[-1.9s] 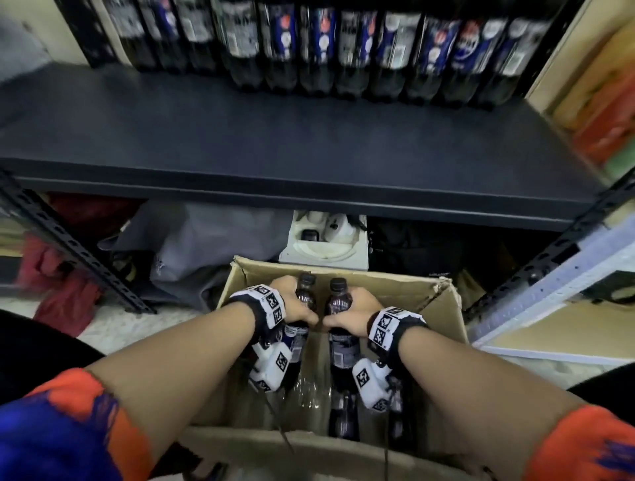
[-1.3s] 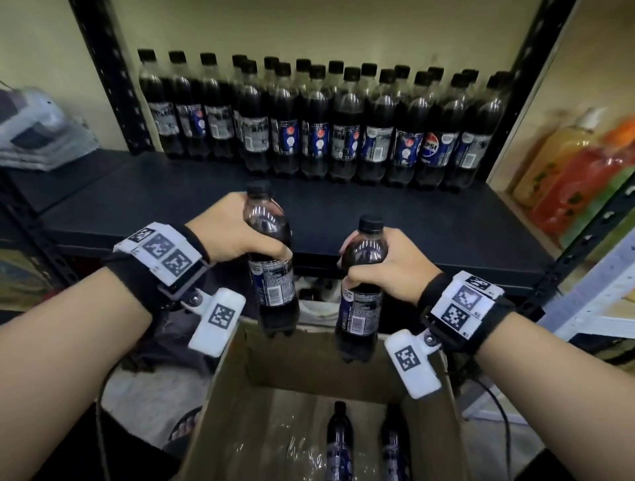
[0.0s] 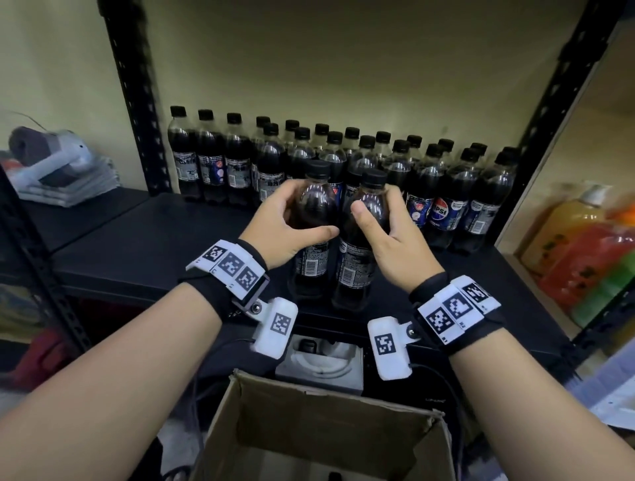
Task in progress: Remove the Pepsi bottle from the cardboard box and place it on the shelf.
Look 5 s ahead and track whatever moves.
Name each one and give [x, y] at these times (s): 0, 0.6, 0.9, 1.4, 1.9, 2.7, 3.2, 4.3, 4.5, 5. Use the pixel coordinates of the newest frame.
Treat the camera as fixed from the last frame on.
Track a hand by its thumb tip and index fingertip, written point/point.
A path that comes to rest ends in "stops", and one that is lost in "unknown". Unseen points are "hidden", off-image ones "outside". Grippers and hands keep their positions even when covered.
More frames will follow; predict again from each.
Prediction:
Pepsi bottle: [314, 233] [308, 233] [287, 219] [244, 195] [218, 178] [217, 166] [220, 165] [215, 179] stops
Pepsi bottle: [361, 241] [352, 238] [327, 224] [280, 201] [249, 183] [239, 173] stops
left hand: [336, 231]/[320, 192] [313, 224]/[301, 173] [290, 210]/[278, 164] [241, 187]/[233, 151] [214, 171]/[206, 137] [214, 160]/[202, 128] [217, 159]/[202, 132] [266, 206]/[244, 188] [292, 250]/[273, 227] [345, 411]/[326, 372]
right hand: [355, 205]/[361, 190] [342, 238]/[368, 185] [316, 224]/[341, 176] [262, 197]/[285, 154] [232, 182]/[250, 142] [229, 172]/[232, 119] [233, 168]/[239, 117] [328, 209]/[351, 172] [357, 250]/[372, 222] [374, 433]/[378, 383]

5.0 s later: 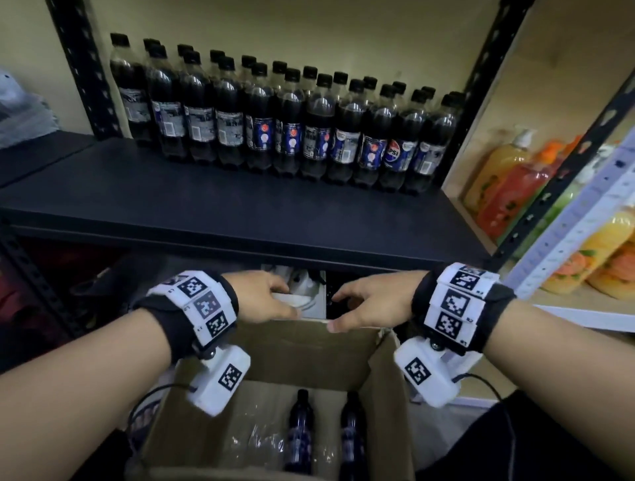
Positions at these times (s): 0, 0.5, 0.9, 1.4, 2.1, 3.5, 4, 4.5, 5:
Pepsi bottle: [300, 436] [300, 436] [300, 436] [300, 436] [301, 428] [259, 363] [247, 284] [210, 139] [192, 134]
Pepsi bottle: [353, 438] [353, 438] [353, 438] [342, 422] [322, 411] [311, 370] [324, 295] [348, 157] [332, 145]
left hand: [305, 313]/[289, 289] [285, 370]/[277, 349] [274, 395]/[257, 387] [285, 415]/[274, 412] [309, 421]/[288, 406] [284, 361]/[276, 347] [268, 279]/[262, 267] [223, 125]/[214, 109] [212, 117]/[188, 95]
right hand: [327, 321]/[334, 292] [318, 375]/[340, 356] [333, 401]/[347, 395] [329, 413]/[344, 407] [314, 413]/[332, 410] [292, 359]/[295, 357] [295, 271]/[301, 273] [340, 128]/[342, 136] [321, 120]/[326, 125]

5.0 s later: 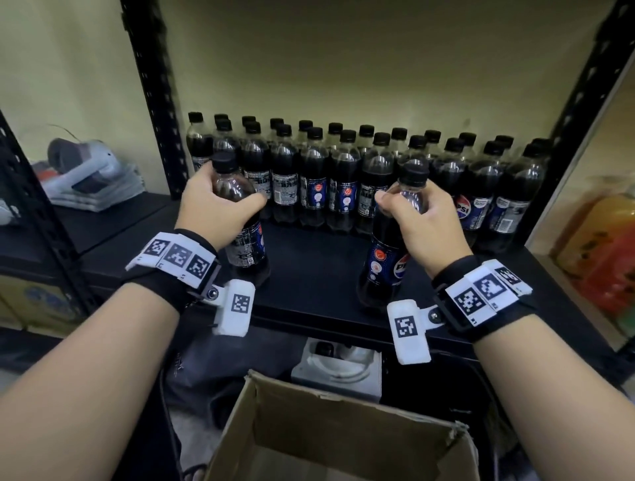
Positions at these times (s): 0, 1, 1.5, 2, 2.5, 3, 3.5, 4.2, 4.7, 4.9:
Pepsi bottle: [240, 220] [233, 204] [205, 184] [198, 168] stops
Pepsi bottle: [393, 241] [377, 226] [371, 209] [368, 199] [367, 198] [367, 198] [405, 213] [519, 238] [510, 215] [507, 210]
left hand: [264, 192]/[243, 173] [251, 201]/[218, 161] [221, 178]/[192, 148] [212, 165]/[185, 140] [230, 173]/[183, 148] [229, 172]/[183, 164] [306, 205]/[286, 187] [345, 301]/[336, 275] stops
right hand: [378, 193]/[384, 198] [365, 232]/[396, 172] [360, 211]/[389, 157] [354, 203]/[381, 151] [354, 204]/[381, 151] [355, 202]/[384, 149] [399, 212]/[430, 159] [505, 238]/[569, 190] [489, 225]/[536, 205] [485, 219]/[529, 202]

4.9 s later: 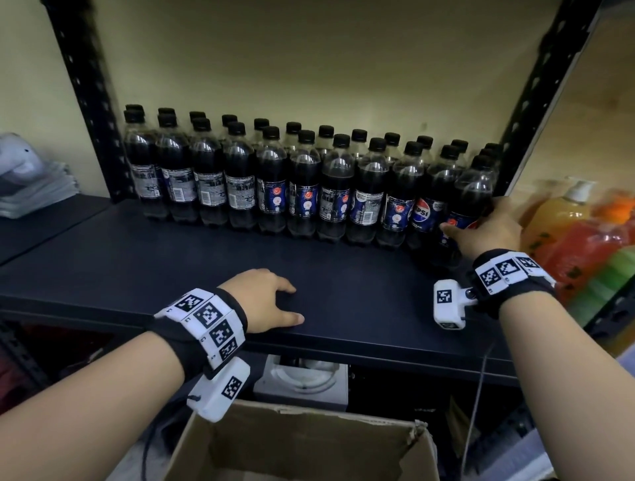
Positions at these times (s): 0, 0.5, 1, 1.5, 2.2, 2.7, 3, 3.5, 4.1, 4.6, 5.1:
open cardboard box: [303, 448] [303, 448] [303, 448] [303, 448] [290, 478] outside outside outside outside outside outside
left hand: [305, 315]/[297, 286] [307, 315]/[293, 289] [272, 334]/[252, 309] [240, 414]/[226, 369] [201, 465]/[197, 435] [206, 461]/[172, 448] [189, 449]/[174, 453] outside/[139, 476] outside outside unknown
right hand: [444, 223]/[485, 206] [445, 234]/[494, 217] [391, 326]/[411, 288] [365, 435]/[388, 394] [390, 449]/[422, 422] [414, 452]/[423, 454] [384, 450]/[404, 456] outside/[389, 478] outside outside [130, 455]/[136, 451]

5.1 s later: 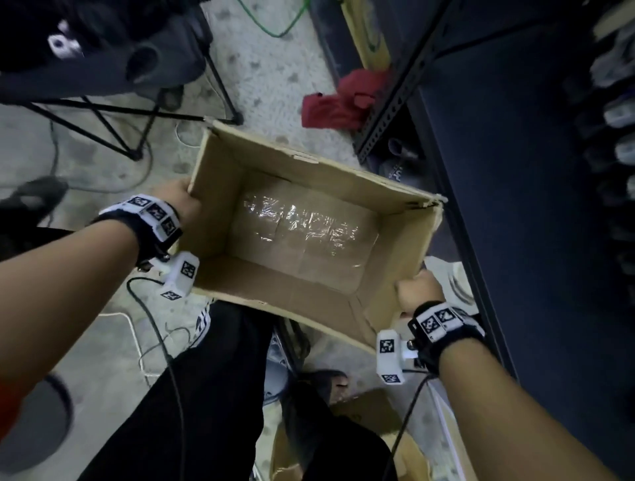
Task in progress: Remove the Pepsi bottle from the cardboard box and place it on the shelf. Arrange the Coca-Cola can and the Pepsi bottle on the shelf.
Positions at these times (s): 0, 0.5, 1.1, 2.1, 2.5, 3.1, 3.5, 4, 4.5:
open cardboard box: [308, 233] [271, 186] [284, 157] [289, 152] [289, 152] [289, 152] hidden hidden hidden
left hand: [198, 205]/[200, 198] [175, 201]/[176, 200] [198, 178]/[208, 178] [257, 172]/[242, 161] [308, 165]/[287, 124] unknown
right hand: [398, 285]/[398, 279] [358, 174]/[359, 173] [354, 141]/[355, 141] [354, 151]/[369, 139] [416, 178]/[450, 137] unknown

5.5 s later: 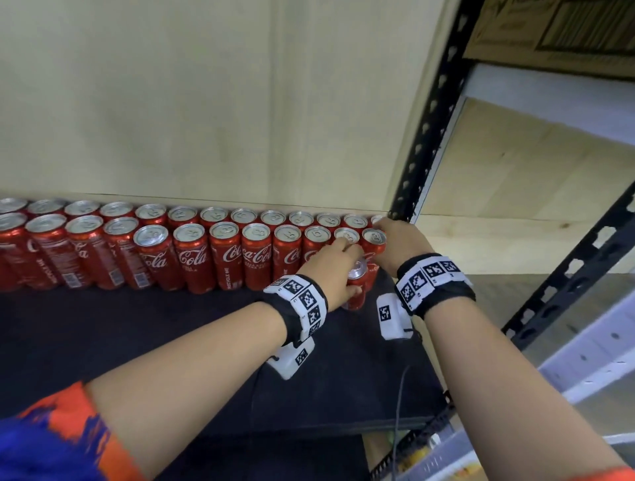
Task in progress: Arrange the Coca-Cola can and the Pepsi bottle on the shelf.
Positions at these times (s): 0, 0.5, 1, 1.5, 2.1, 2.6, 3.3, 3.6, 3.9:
red Coca-Cola can: [355, 285] [334, 293] [336, 296] [360, 347] [381, 361] stops
red Coca-Cola can: [372, 253] [369, 265] [383, 292] [397, 351] [409, 361] stops
left hand: [357, 291]/[360, 254] [341, 299]/[342, 267] [342, 300]/[348, 270] [362, 359]/[377, 316] [382, 375]/[394, 332] [379, 377]/[397, 330] [317, 245]/[317, 215] [321, 247]/[321, 220] [314, 253]/[321, 230]
right hand: [371, 249]/[371, 236] [366, 262]/[374, 238] [379, 294]/[386, 263] [392, 351]/[409, 310] [408, 362]/[418, 317] [407, 368]/[417, 315] [344, 238]/[355, 215] [334, 245]/[338, 221] [342, 246]/[346, 227]

